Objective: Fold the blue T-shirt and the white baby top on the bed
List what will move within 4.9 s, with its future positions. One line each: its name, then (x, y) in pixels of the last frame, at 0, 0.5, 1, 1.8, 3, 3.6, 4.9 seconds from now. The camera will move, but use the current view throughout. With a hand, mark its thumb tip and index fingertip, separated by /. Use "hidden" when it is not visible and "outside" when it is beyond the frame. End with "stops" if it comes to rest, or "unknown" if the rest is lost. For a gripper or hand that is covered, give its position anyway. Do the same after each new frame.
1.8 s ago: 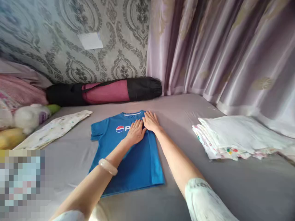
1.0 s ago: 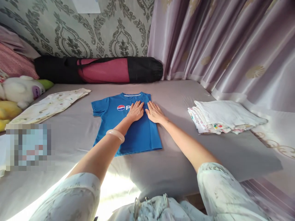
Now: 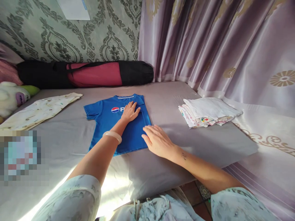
left hand: (139, 108)/(136, 103) (138, 109)/(137, 104) (134, 108)/(134, 103) (134, 109)/(134, 104) (91, 110)/(89, 109) (91, 135)/(89, 138) (107, 140)/(111, 138)
right hand: (144, 136)/(140, 130) (138, 135)/(140, 125) (139, 104)/(139, 98) (137, 99)/(135, 99) (117, 102)/(119, 97) (92, 108)/(92, 110) (119, 100)/(120, 96)

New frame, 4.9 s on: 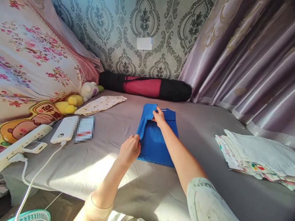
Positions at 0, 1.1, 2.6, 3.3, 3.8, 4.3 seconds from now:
left hand: (138, 143)/(140, 142) (142, 152)/(145, 150) (152, 154)/(148, 139) (152, 154)/(147, 140) (149, 138)/(146, 141) (144, 112)/(147, 110)
right hand: (154, 111)/(155, 107) (147, 107)/(147, 107) (140, 111)/(144, 107) (141, 116)/(144, 112) (157, 108)/(155, 108) (159, 113)/(159, 114)

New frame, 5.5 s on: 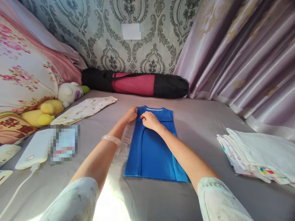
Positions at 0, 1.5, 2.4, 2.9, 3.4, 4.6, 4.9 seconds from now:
right hand: (145, 118)/(140, 118) (134, 118)/(139, 112) (159, 112)/(163, 108) (155, 111)/(159, 107) (137, 113)/(139, 108) (163, 127)/(165, 119) (165, 136)/(168, 127)

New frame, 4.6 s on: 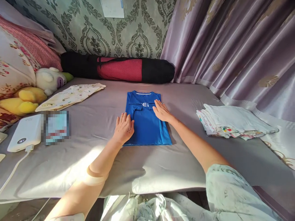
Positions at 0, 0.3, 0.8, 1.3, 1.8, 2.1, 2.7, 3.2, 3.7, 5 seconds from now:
blue T-shirt: (145, 118) (145, 118) (145, 118) (145, 118) (145, 118) (145, 118) (145, 114) stops
left hand: (133, 121)/(130, 115) (141, 126)/(133, 116) (140, 142)/(135, 134) (138, 147)/(137, 138) (136, 136)/(135, 138) (131, 140)/(134, 135) (128, 128)/(127, 129) (128, 122)/(126, 122) (129, 124)/(129, 117) (142, 127)/(143, 118)
right hand: (152, 107)/(154, 101) (154, 114)/(156, 108) (157, 138)/(159, 125) (156, 145)/(156, 133) (154, 142)/(155, 135) (167, 138)/(159, 132) (164, 128)/(161, 126) (165, 123)/(164, 121) (161, 124)/(160, 118) (150, 127)/(145, 120)

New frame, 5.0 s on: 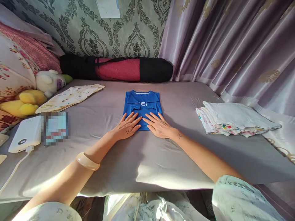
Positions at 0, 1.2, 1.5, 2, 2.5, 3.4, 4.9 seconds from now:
left hand: (140, 126)/(142, 117) (135, 123)/(135, 115) (138, 126)/(139, 117) (140, 131)/(142, 124) (139, 126)/(140, 127) (120, 126)/(132, 121) (126, 101)/(127, 102)
right hand: (149, 126)/(143, 119) (152, 122)/(150, 114) (150, 123)/(148, 115) (145, 131)/(141, 122) (145, 131)/(142, 122) (167, 123)/(155, 119) (160, 102)/(160, 103)

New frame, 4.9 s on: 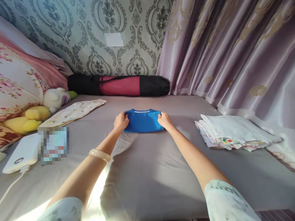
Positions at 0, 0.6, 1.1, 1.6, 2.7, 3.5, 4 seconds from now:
left hand: (127, 115)/(127, 116) (128, 110)/(128, 111) (128, 111)/(127, 113) (130, 109)/(127, 110) (142, 116)/(139, 111) (135, 114)/(131, 110) (130, 110)/(128, 108)
right hand: (160, 115)/(159, 117) (158, 109)/(158, 110) (158, 110)/(159, 112) (159, 109)/(159, 110) (144, 117)/(143, 111) (152, 113)/(155, 109) (141, 114)/(143, 109)

